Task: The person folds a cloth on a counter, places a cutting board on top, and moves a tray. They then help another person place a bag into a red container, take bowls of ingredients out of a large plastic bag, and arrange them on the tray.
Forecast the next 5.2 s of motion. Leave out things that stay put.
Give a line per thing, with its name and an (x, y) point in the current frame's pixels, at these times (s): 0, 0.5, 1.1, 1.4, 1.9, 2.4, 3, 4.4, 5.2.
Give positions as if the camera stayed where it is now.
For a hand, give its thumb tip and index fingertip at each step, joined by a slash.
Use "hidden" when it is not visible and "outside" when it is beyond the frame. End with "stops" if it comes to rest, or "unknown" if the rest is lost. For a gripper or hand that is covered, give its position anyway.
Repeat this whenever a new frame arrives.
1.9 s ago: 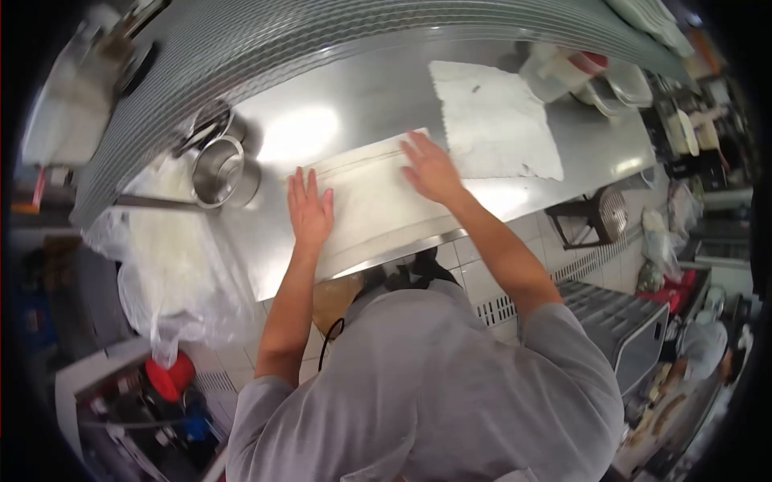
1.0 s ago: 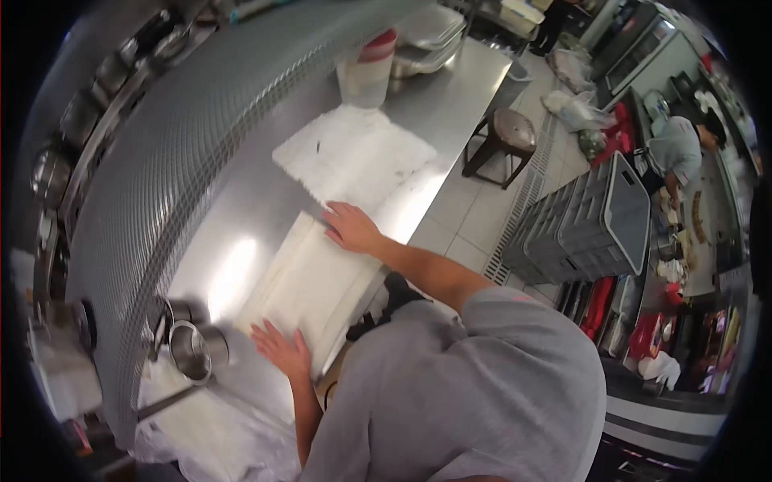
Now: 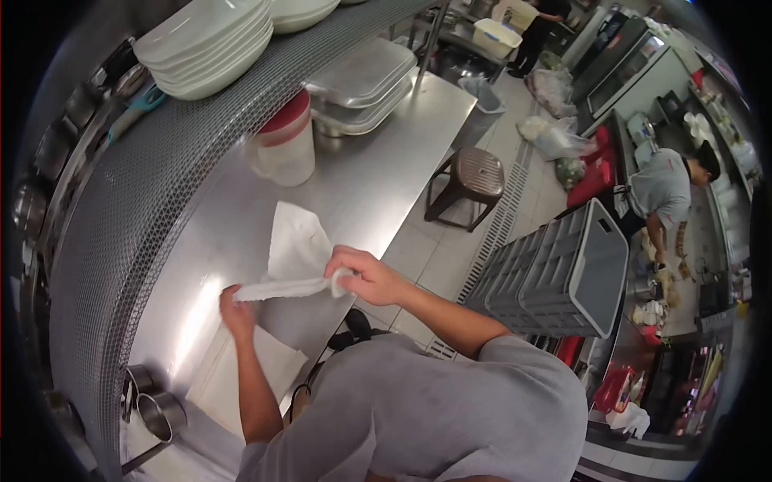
white cloth: (297, 255) (252, 212) (307, 271) (288, 264) (246, 316) (214, 357) hidden (239, 379) (238, 367)
left hand: (242, 298)/(238, 284) (149, 269)/(140, 259) (291, 359)/(289, 350) (229, 342)/(226, 334) (105, 343)/(100, 336) (222, 434)/(216, 428) (112, 379)/(99, 371) (258, 458)/(253, 453) (249, 442)/(248, 445)
right hand: (337, 280)/(329, 274) (308, 142)/(308, 139) (382, 263)/(382, 263) (344, 233)/(340, 230) (172, 208)/(170, 205) (254, 336)/(253, 334) (134, 275)/(129, 265) (305, 377)/(301, 369) (290, 359)/(298, 351)

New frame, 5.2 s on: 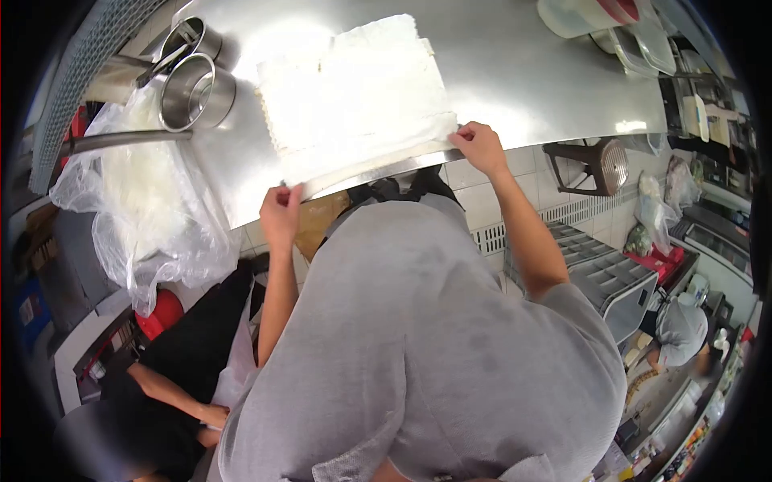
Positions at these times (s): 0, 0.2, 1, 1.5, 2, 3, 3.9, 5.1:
left hand: (296, 185)/(287, 189) (296, 183)/(289, 184) (302, 194)/(298, 193) (300, 197)/(298, 197) (302, 200)/(300, 199) (250, 79)/(249, 76) (261, 108)/(260, 106) (281, 79)/(279, 70)
right hand: (453, 133)/(461, 134) (457, 131)/(462, 131) (472, 136)/(473, 140) (473, 138)/(475, 141) (474, 138)/(475, 139) (407, 15)/(409, 10) (419, 45)/(419, 43) (418, 39)/(419, 33)

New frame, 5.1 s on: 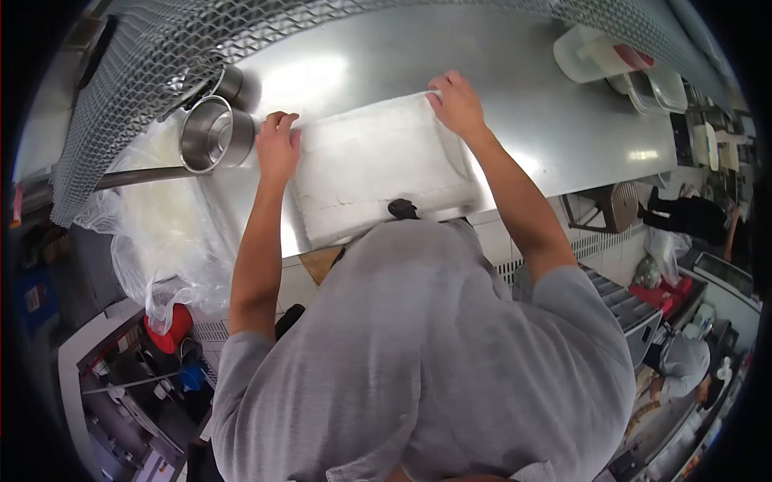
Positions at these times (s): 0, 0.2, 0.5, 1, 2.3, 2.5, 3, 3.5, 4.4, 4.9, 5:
white cutting board: (157, 211) (157, 211) (157, 211) (157, 211) (157, 211) (157, 211) (164, 205) (168, 211) (131, 265) (108, 355) (132, 401)
left hand: (300, 131)/(299, 121) (328, 204)/(328, 195) (332, 236)/(329, 231) (312, 239)/(304, 236) (211, 247)/(205, 248) (194, 261)/(198, 251) (143, 263)/(138, 264) (148, 256)/(153, 260) (122, 312)/(125, 295) (150, 423)/(134, 405) (181, 466)/(158, 450)
right hand: (434, 95)/(436, 88) (453, 157)/(453, 151) (461, 204)/(460, 198) (471, 195)/(472, 189) (501, 165)/(499, 165) (359, 177)/(356, 171) (191, 244)/(186, 233) (193, 230)/(210, 216) (147, 291)/(149, 265) (185, 290)/(178, 261) (197, 280)/(189, 247)

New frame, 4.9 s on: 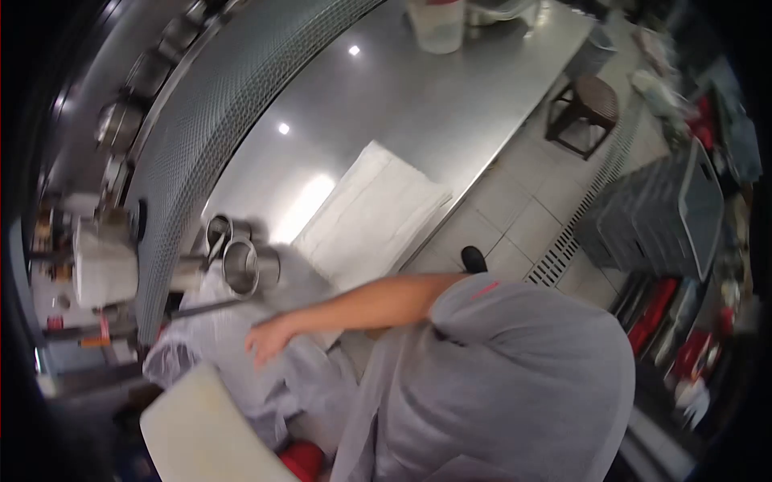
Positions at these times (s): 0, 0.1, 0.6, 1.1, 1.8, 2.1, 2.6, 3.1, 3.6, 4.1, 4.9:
white cutting board: (205, 436) (222, 459) (334, 429) (364, 251) (362, 214) (362, 218) (366, 219) (354, 224) (356, 229) (349, 233) (349, 233)
left hand: outside/(234, 478) outside outside (307, 310)/(305, 306) (302, 252)/(306, 257) (301, 260)/(304, 262) (372, 293)/(331, 286) (368, 306)/(327, 299) (388, 363)/(362, 377) (441, 405)/(432, 407) (339, 432)/(332, 428)
right hand: (258, 364)/(250, 351) (264, 353)/(253, 337) (346, 299)/(340, 309) (424, 181)/(425, 187) (408, 165)/(421, 170) (407, 169)/(415, 168) (419, 173)/(417, 161) (412, 183)/(410, 165) (419, 179)/(414, 170) (439, 168)/(437, 159) (340, 332)/(334, 319)

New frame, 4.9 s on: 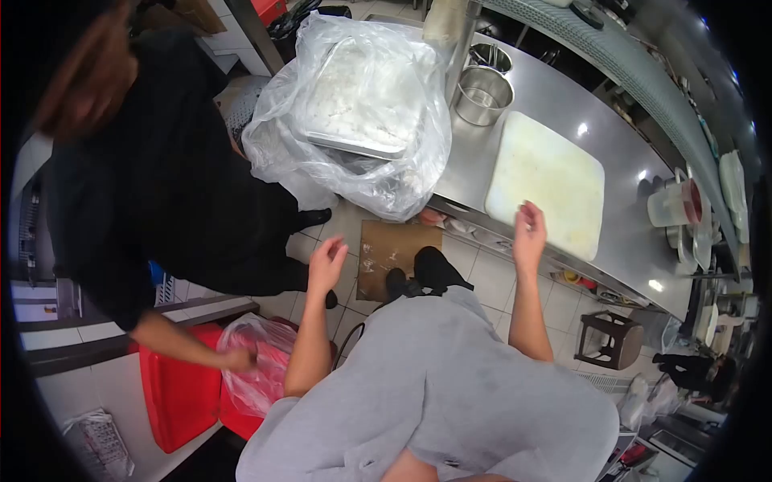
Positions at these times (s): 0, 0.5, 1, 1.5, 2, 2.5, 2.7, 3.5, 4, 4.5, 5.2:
metal tray covered in clear plastic: (362, 102) (362, 102) (364, 89) (371, 109) (387, 115) (375, 121) (376, 122) (379, 107) (381, 120) stops
clear plastic liner bag: (259, 361) (259, 361) (259, 361) (259, 361) (259, 361) (259, 361) (259, 361) (259, 361) (259, 361) (259, 361) (267, 378)
left hand: (345, 246)/(340, 236) (325, 123)/(321, 115) (327, 61)/(324, 55) (345, 67)/(341, 66) (261, 50)/(274, 52) (227, 98)/(228, 102) (244, 38)/(247, 41) (282, 31)/(283, 33) (334, 31)/(337, 34) (269, 108)/(276, 114) (293, 293)/(301, 293)
right hand: (520, 211)/(525, 201) (365, 142)/(361, 135) (397, 107)/(403, 103) (382, 113)/(398, 113) (380, 108)/(393, 89) (335, 120)/(349, 127) (304, 132)/(311, 148) (316, 118)/(316, 133) (205, 124)/(203, 128) (215, 170)/(216, 167) (219, 335)/(224, 338)

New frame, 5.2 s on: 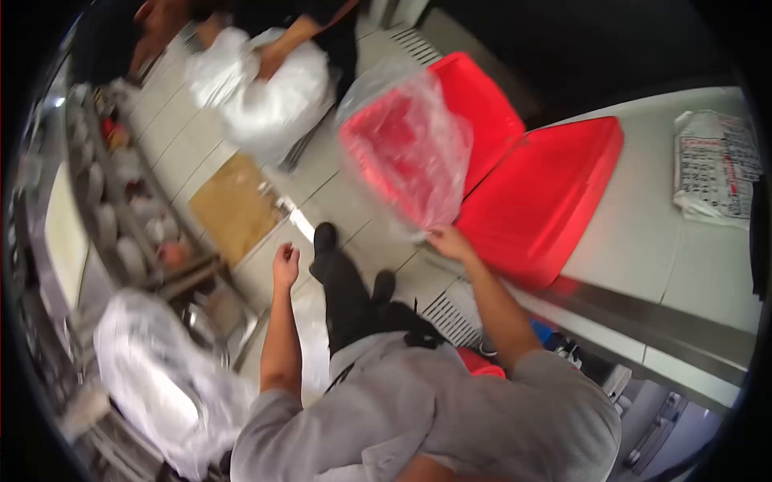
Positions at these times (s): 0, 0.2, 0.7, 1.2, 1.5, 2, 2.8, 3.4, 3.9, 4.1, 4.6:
clear plastic liner bag: (407, 151) (406, 133) (413, 154) (413, 149) (415, 145) (414, 150) (433, 150) (416, 166) (442, 196) (437, 196) (409, 194)
white woven sack: (271, 94) (271, 94) (271, 94) (271, 94) (271, 94) (271, 94) hidden hidden (351, 96) (352, 95) (358, 93)
left hand: (297, 247)/(291, 241) (330, 197)/(319, 197) (358, 178)/(359, 182) (353, 176)/(336, 166) (364, 180)/(333, 161) (356, 182)/(346, 186) (348, 180)/(348, 178) (314, 181)/(303, 181) (256, 143)/(258, 146) (251, 132)/(257, 135) (249, 132)/(254, 137)
right hand: (430, 236)/(430, 229) (452, 186)/(456, 183) (480, 169)/(488, 172) (477, 160)/(489, 152) (480, 161)/(485, 150) (481, 161)/(485, 154) (493, 150)/(500, 149) (499, 152)/(497, 154) (541, 191)/(539, 189) (540, 190)/(539, 189) (531, 158)/(530, 156)

